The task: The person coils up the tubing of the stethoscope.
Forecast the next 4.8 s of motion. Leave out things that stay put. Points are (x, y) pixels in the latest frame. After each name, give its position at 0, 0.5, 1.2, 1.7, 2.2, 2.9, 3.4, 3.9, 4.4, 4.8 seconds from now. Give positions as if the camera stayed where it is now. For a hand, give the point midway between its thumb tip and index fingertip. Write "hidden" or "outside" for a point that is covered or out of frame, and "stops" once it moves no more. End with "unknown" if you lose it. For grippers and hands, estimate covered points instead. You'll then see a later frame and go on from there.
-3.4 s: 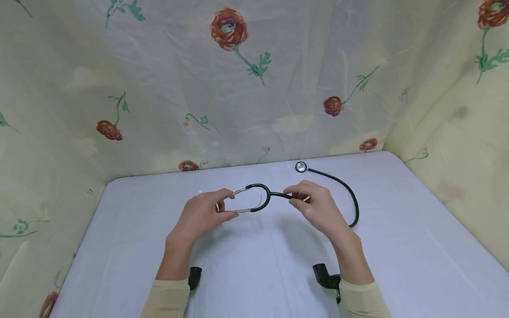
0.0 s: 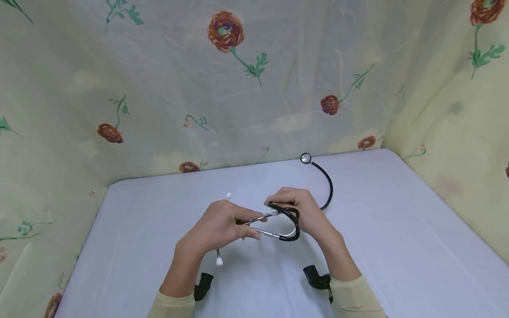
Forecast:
black stethoscope: (295, 213) (288, 201) (275, 190) (263, 181) (248, 177) (255, 184) (263, 194) (271, 211) (286, 220) (290, 222)
left hand: (272, 223) (267, 215) (261, 210) (253, 201) (242, 199) (249, 204) (254, 211) (263, 224) (273, 232) (277, 235)
right hand: (277, 202) (276, 207) (271, 211) (264, 214) (266, 224) (266, 228) (274, 213) (279, 208) (283, 204) (284, 204)

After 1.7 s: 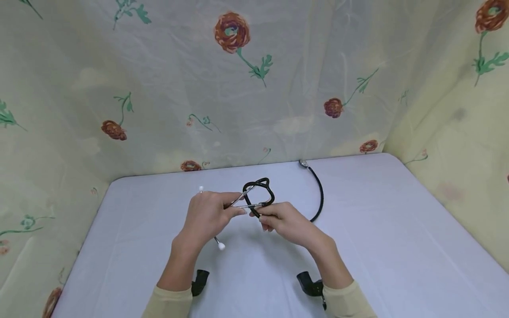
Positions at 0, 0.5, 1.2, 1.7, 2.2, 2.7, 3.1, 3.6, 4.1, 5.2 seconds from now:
black stethoscope: (266, 182) (250, 177) (258, 184) (265, 194) (273, 212) (287, 221) (292, 223) (294, 223) (293, 218) (282, 196)
left hand: (255, 201) (244, 199) (251, 204) (256, 212) (264, 224) (275, 233) (278, 236) (279, 239) (279, 232) (272, 217)
right hand: (266, 214) (268, 224) (267, 229) (276, 214) (281, 209) (285, 205) (286, 205) (286, 205) (284, 205) (278, 206)

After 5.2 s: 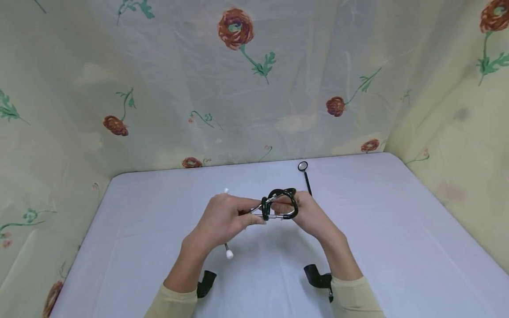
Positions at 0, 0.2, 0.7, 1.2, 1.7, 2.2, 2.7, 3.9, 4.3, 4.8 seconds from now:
black stethoscope: (283, 194) (281, 192) (275, 188) (267, 182) (261, 180) (257, 179) (249, 178) (254, 187) (259, 193) (263, 208)
left hand: (273, 215) (270, 213) (266, 211) (262, 202) (259, 199) (255, 200) (250, 198) (254, 202) (258, 208) (264, 219)
right hand: (279, 204) (275, 203) (274, 204) (275, 208) (271, 208) (271, 211) (276, 220) (271, 219) (274, 214) (275, 211)

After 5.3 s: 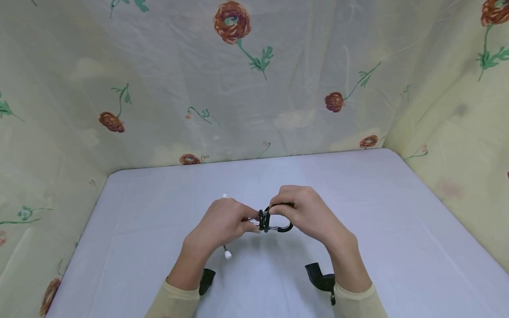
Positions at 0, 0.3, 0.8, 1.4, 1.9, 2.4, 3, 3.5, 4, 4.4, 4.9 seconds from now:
black stethoscope: (269, 219) (274, 223) (281, 227) (287, 232) (287, 230) (286, 225) (280, 210) (275, 202) (266, 194) (257, 189) (253, 185)
left hand: (269, 224) (272, 229) (278, 234) (283, 240) (282, 238) (287, 229) (281, 218) (277, 212) (268, 205) (261, 202) (255, 199)
right hand: (277, 208) (279, 209) (285, 209) (289, 210) (290, 209) (288, 207) (283, 203) (284, 203) (276, 202) (275, 206) (277, 207)

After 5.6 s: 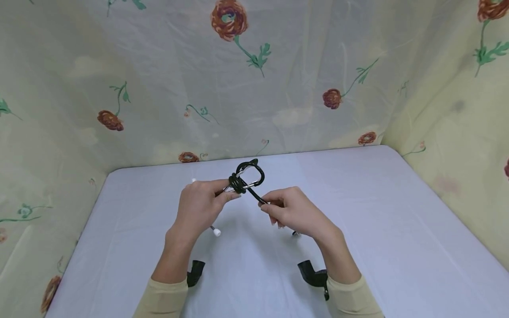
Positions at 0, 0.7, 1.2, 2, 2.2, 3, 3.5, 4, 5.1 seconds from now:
black stethoscope: (243, 179) (248, 185) (256, 192) (258, 200) (260, 202) (280, 225) (288, 231) (292, 234) (290, 227)
left hand: (246, 194) (252, 196) (260, 202) (261, 212) (263, 213) (278, 229) (284, 237) (286, 241) (290, 231)
right hand: (270, 206) (274, 212) (280, 214) (276, 211) (276, 208) (287, 210) (294, 211) (296, 211) (296, 204)

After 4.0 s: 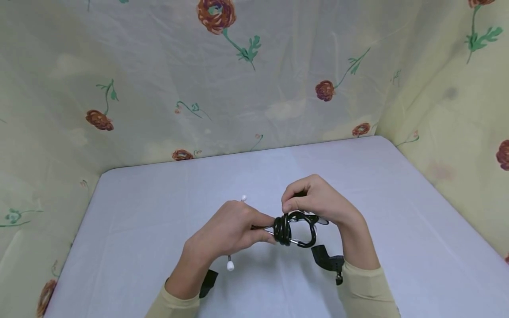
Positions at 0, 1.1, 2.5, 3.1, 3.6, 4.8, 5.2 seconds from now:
black stethoscope: (287, 229) (285, 222) (274, 201) (268, 194) (251, 184) (241, 177) (241, 177)
left hand: (281, 235) (284, 225) (274, 209) (267, 204) (254, 196) (244, 192) (243, 193)
right hand: (290, 206) (290, 198) (282, 191) (279, 192) (274, 197) (266, 199) (264, 196)

